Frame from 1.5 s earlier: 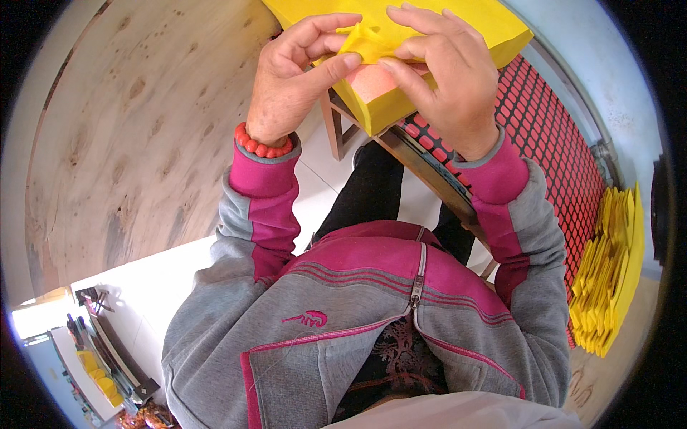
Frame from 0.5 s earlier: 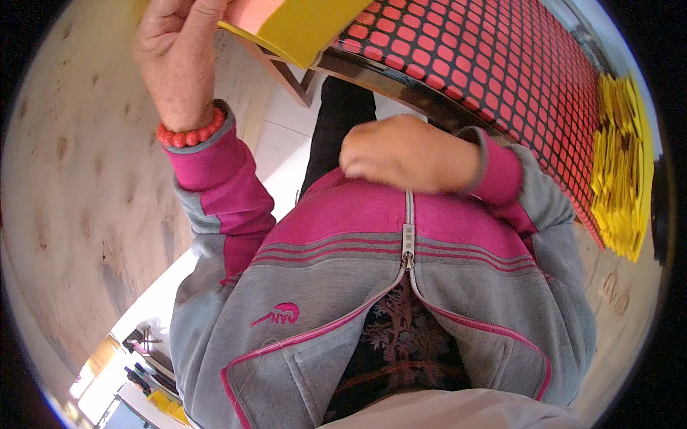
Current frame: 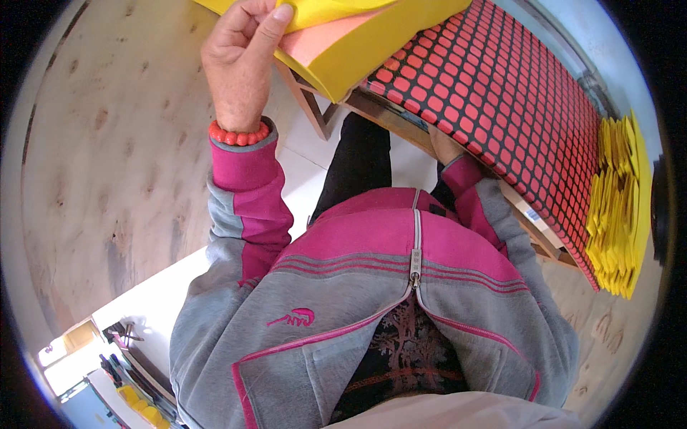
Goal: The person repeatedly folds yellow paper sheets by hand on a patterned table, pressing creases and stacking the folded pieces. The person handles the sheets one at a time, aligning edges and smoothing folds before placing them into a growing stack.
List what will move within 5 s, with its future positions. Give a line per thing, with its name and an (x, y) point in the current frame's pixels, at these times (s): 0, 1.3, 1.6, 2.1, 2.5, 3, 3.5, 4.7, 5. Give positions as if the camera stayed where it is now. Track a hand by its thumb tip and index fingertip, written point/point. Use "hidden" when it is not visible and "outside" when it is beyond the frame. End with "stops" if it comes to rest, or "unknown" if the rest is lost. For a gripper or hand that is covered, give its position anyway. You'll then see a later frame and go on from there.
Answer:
yellow paper sheets: (317, 6) outside outside outside outside outside outside outside outside
left hand: (270, 14)/(270, 7) (282, 18)/(284, 6) (275, 17)/(281, 3) (285, 22)/(285, 5) (276, 18)/(280, 0) (272, 18)/(278, 0) (272, 17)/outside (278, 17)/(286, 4) (283, 21)/(292, 12)
right hand: (426, 117)/(437, 104) (318, 16)/(328, 3) (321, 17)/(324, 4) (316, 14)/(322, 3) (322, 21)/(329, 5) (323, 21)/(328, 9) (325, 18)/(329, 6) (323, 21)/(334, 17) (326, 22)/(335, 7)

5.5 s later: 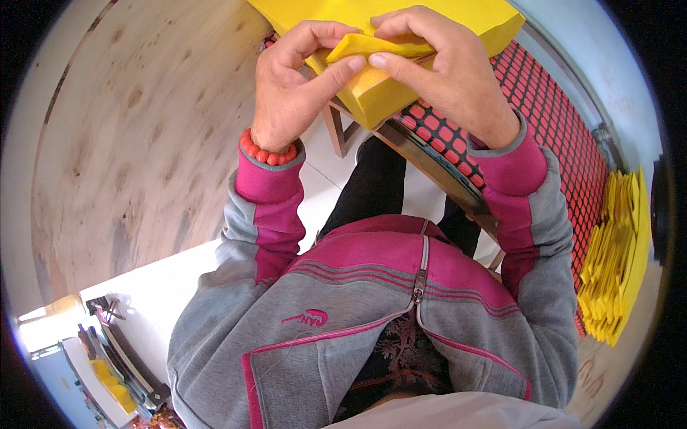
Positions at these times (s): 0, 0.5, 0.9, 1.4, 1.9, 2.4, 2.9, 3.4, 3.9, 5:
yellow paper sheets: (370, 11) outside outside outside outside (529, 155) (532, 169) (525, 171) (518, 166) (526, 156)
left hand: (357, 60)/(349, 37) (340, 43)/(337, 39) (329, 26)/(327, 31) (378, 56)/(368, 36) (388, 69)/(374, 49) (398, 60)/(396, 37) (523, 135)/(529, 109) (527, 153)/(538, 122) (529, 158)/(538, 124) (541, 158)/(548, 135)
right hand: (383, 61)/(388, 35) (377, 58)/(380, 23) (381, 53)/(371, 17) (405, 0)/outside (605, 55)/(598, 35) (572, 223)/(573, 221) (553, 233)/(560, 231) (572, 204)/(570, 193) (568, 128)/(561, 130) (577, 130)/(572, 135)

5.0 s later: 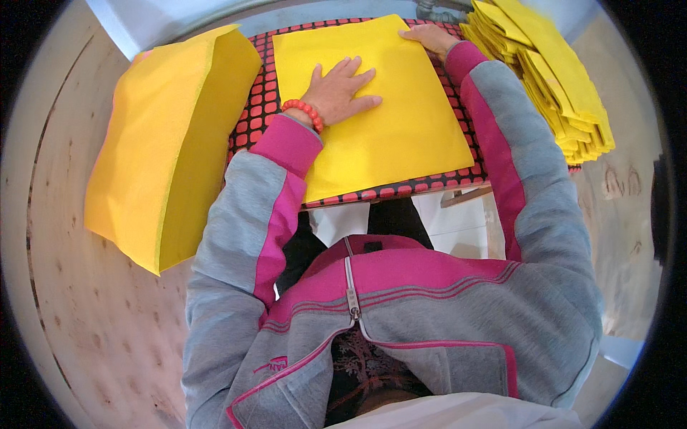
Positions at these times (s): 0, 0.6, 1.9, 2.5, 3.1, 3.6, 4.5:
left hand: (375, 99)/(368, 71) (370, 94)/(358, 63) (373, 110)/(366, 75) (371, 107)/(370, 79) (382, 110)/(376, 75) (379, 120)/(377, 83) (378, 121)/(371, 83)
right hand: (394, 32)/(396, 40) (396, 45)/(395, 41) (399, 37)/(398, 29) (399, 40)/(399, 32) (435, 69)/(438, 65) (454, 77)/(454, 92) (403, 29)/(404, 37)

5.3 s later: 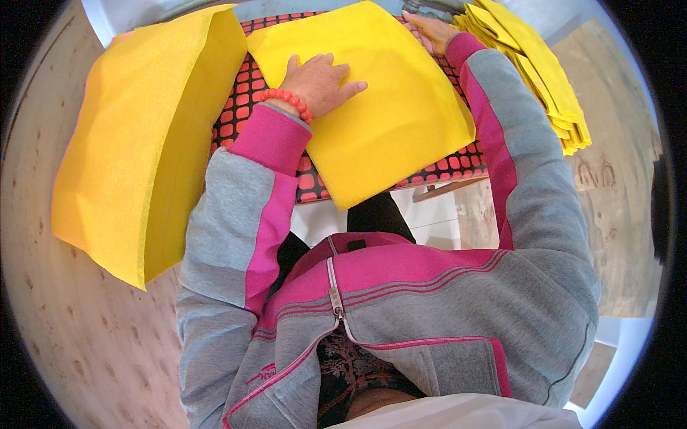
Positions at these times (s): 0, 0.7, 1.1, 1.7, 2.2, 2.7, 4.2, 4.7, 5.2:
yellow paper sheets: (363, 94) (364, 90) (372, 78) (347, 104) (379, 117) (386, 124) (374, 102) (359, 102) (364, 103)
left hand: (359, 89)/(342, 74) (357, 86)/(338, 76) (347, 64)/(329, 44) (394, 151)/(386, 135) (355, 165)/(352, 167) (324, 177)/(333, 166) (258, 123)/(250, 124) (253, 122)/(244, 120) (249, 124)/(236, 113)
right hand: (399, 17)/(393, 28) (388, 34)/(386, 34) (418, 46)/(415, 46) (427, 91)/(420, 86) (438, 180)/(426, 181) (419, 174)/(415, 147) (453, 104)/(461, 89) stops

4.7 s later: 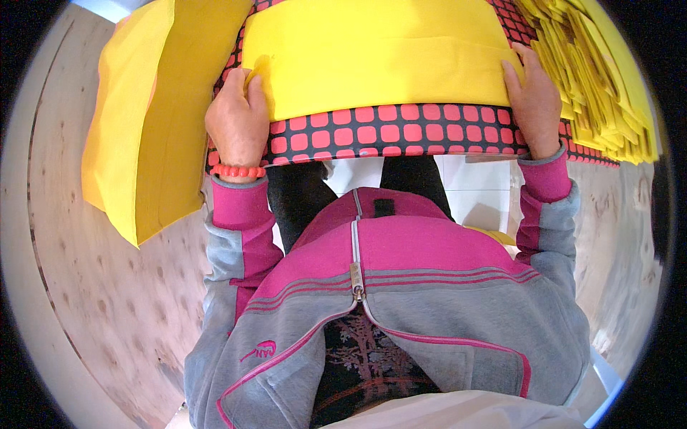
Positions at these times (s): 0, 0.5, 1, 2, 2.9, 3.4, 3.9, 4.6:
yellow paper sheets: (378, 48) (385, 50) (379, 50) (383, 51) (389, 53) (380, 51) (390, 48) (401, 40)
left hand: (256, 77)/(249, 74) (254, 79)/(241, 69) (254, 84)/(237, 66) (425, 136)/(397, 65) (311, 140)/(274, 87) (408, 139)/(399, 78) (320, 138)/(289, 85) (345, 126)/(343, 82)
right hand: (505, 62)/(514, 44) (506, 61)/(515, 48) (506, 59)/(514, 46) (514, 72)/(529, 50) (479, 128)/(511, 91) (402, 141)/(412, 86) (490, 131)/(512, 90) (461, 133)/(480, 96)

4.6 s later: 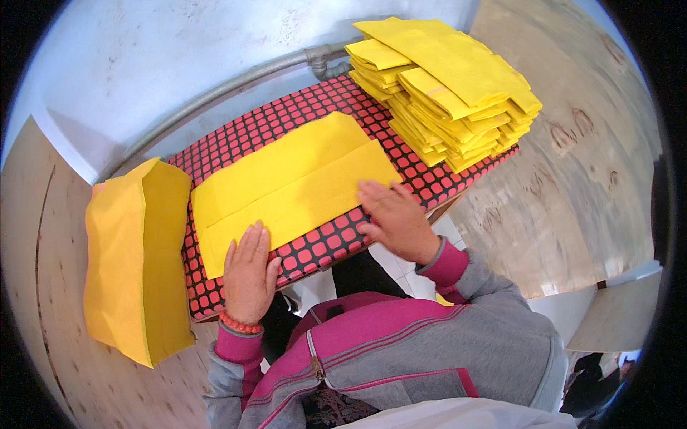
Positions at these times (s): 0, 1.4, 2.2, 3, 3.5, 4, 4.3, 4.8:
yellow paper sheets: (292, 184) (300, 225) (305, 252) (303, 227) (291, 218) (294, 207) (294, 205) (289, 212)
left hand: (278, 261)/(265, 230) (294, 260)/(312, 246) (258, 283)/(273, 261) (275, 293)/(262, 256) (228, 284)/(230, 272) (211, 258)/(210, 249) (211, 256)/(204, 252) (217, 262)/(192, 247)
right hand: (360, 230)/(363, 194) (327, 300)/(325, 292) (348, 248)/(334, 241) (302, 267)/(301, 261) (391, 202)/(376, 193) (387, 160)/(381, 155) (382, 156)/(385, 150) (384, 158)/(383, 138)

